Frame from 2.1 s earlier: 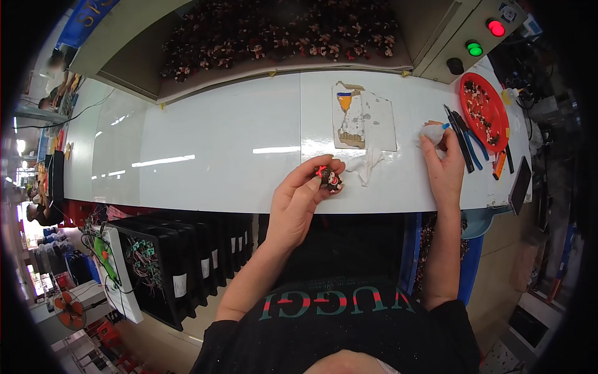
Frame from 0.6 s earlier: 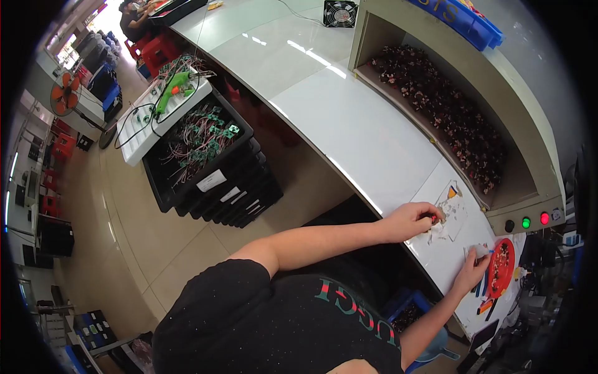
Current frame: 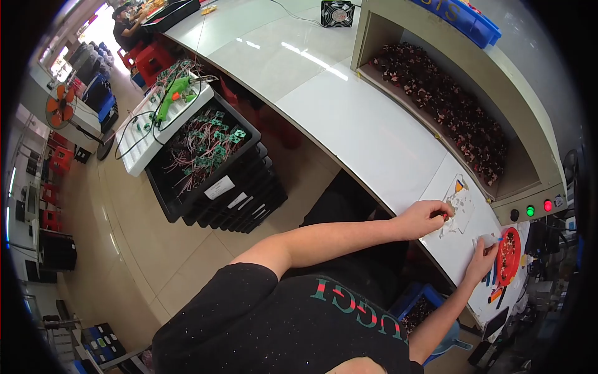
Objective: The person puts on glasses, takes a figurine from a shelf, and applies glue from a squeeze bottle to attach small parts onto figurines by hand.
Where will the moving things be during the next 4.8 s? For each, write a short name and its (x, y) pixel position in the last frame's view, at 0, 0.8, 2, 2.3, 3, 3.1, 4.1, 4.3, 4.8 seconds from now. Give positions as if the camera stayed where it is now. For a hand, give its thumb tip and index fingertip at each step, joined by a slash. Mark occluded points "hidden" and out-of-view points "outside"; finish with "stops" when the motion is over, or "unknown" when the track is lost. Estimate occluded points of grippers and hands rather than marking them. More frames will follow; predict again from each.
left hand: (442, 219)/(450, 215) (441, 216)/(449, 215) (434, 212)/(440, 211) (434, 210)/(442, 202) (445, 201)/(450, 205) stops
right hand: (483, 238)/(491, 235) (483, 240)/(495, 236) (433, 229)/(451, 214) (429, 225)/(447, 215) (433, 223)/(454, 215) stops

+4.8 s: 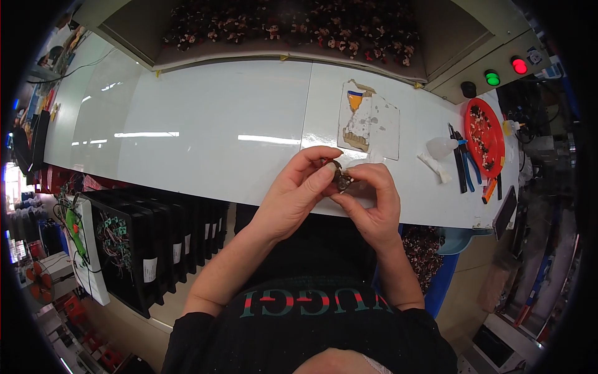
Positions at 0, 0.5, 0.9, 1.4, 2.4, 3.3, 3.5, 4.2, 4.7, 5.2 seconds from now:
small brown figurine with red bow: (339, 177) (347, 178) (353, 183) hidden hidden hidden hidden hidden hidden hidden
small brown figurine with red bow: hidden hidden hidden hidden (351, 176) (352, 188) (352, 189) (348, 189) (344, 190) (349, 181)
left hand: (326, 165)/(337, 150) (329, 164)/(346, 160) (335, 174)/(348, 165) (307, 27)/(305, 10) (340, 176)/(349, 159) (336, 198)/(352, 158) (336, 198)/(352, 162) (331, 193)/(351, 159) (327, 191)/(349, 160) (343, 177)/(352, 154)
right hand: (334, 197)/(352, 172) (337, 198)/(357, 172) (347, 200)/(365, 181) (408, 270)/(418, 259) (350, 193)/(364, 176) (340, 208)/(360, 188) (339, 209)/(359, 188) (340, 209)/(356, 188) (336, 208)/(350, 190) (454, 163)/(476, 147)

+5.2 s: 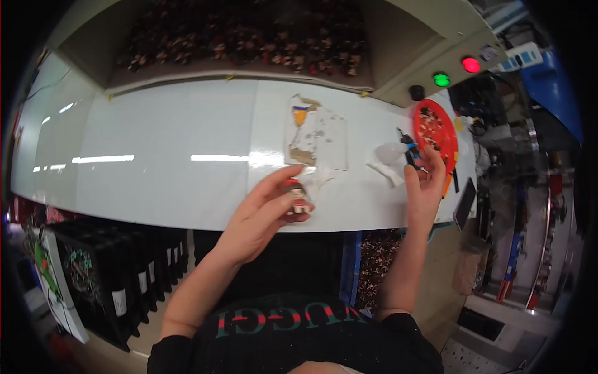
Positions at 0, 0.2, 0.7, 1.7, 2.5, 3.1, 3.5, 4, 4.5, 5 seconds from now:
small brown figurine with red bow: (298, 197) (294, 201) (292, 200) (288, 206) (292, 210) (293, 210) (295, 211) (295, 212) (290, 212) (294, 194)
translucent glue bottle with blue nozzle: (391, 151) (391, 150) (378, 199) (348, 208) (352, 211) (352, 209) (353, 212) (351, 211) (389, 163) (388, 146)
left hand: (291, 195)/(299, 170) (286, 197)/(299, 172) (281, 200)/(299, 169) (281, 200)/(302, 184) (290, 205)/(313, 190) (287, 203)/(314, 185) (288, 206)/(314, 187) (288, 208)/(313, 188) (286, 204)/(310, 176) (305, 216)/(303, 169)
right hand: (405, 166)/(426, 148) (382, 158)/(389, 146) (362, 212)/(371, 189) (334, 226)/(346, 204) (343, 230)/(362, 205) (337, 228)/(355, 203) (338, 232)/(355, 207) (338, 230)/(353, 207) (387, 162)/(385, 155) (396, 174)/(413, 159)

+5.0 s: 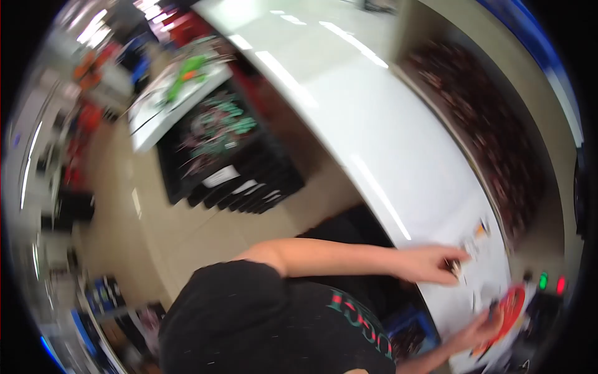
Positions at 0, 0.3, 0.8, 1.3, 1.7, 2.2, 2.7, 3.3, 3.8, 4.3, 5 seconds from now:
left hand: (451, 284)/(466, 259) (449, 280)/(464, 255) (447, 284)/(465, 260) (446, 284)/(458, 262) (439, 280)/(455, 263) (444, 280)/(456, 258) (441, 283)/(454, 261) (443, 283)/(448, 263) stops
right hand: (486, 308)/(499, 309) (441, 273)/(463, 266) (441, 269)/(461, 267) (441, 270)/(460, 268) (441, 271)/(460, 269) (442, 274)/(464, 274) (442, 277)/(460, 279) (443, 277)/(457, 280) (443, 276)/(458, 279) (446, 273)/(459, 274) (446, 269)/(458, 272)

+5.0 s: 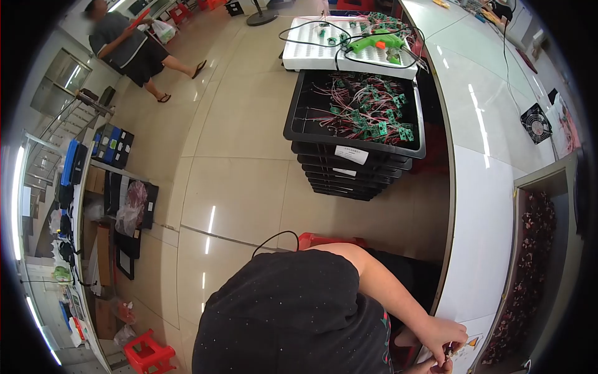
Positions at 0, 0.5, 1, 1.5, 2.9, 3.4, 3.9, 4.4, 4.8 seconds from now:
small brown figurine with red bow: (448, 350) (448, 351) (448, 351) (445, 353) (446, 356) (441, 357) stops
right hand: (445, 354)/(448, 361) (443, 356)/(447, 362) (442, 356)/(447, 362) (438, 357)/(443, 362) outside outside outside outside outside

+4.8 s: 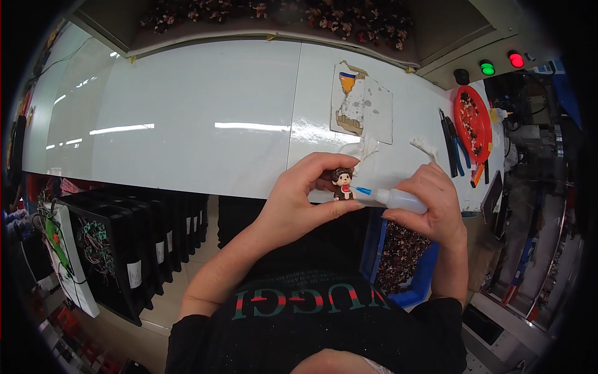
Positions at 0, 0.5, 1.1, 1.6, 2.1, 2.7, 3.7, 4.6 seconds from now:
translucent glue bottle with blue nozzle: (399, 200) (410, 197) (434, 121) (425, 130) stops
left hand: (355, 207)/(354, 163) (354, 203)/(354, 161) (351, 206)/(350, 167) (354, 212)/(354, 179) (353, 222)/(350, 186) stops
right hand: (385, 219)/(401, 192) (397, 214)/(411, 187) (424, 126)/(433, 111) (367, 224)/(371, 139) (332, 231)/(344, 142) (338, 225)/(345, 145) stops

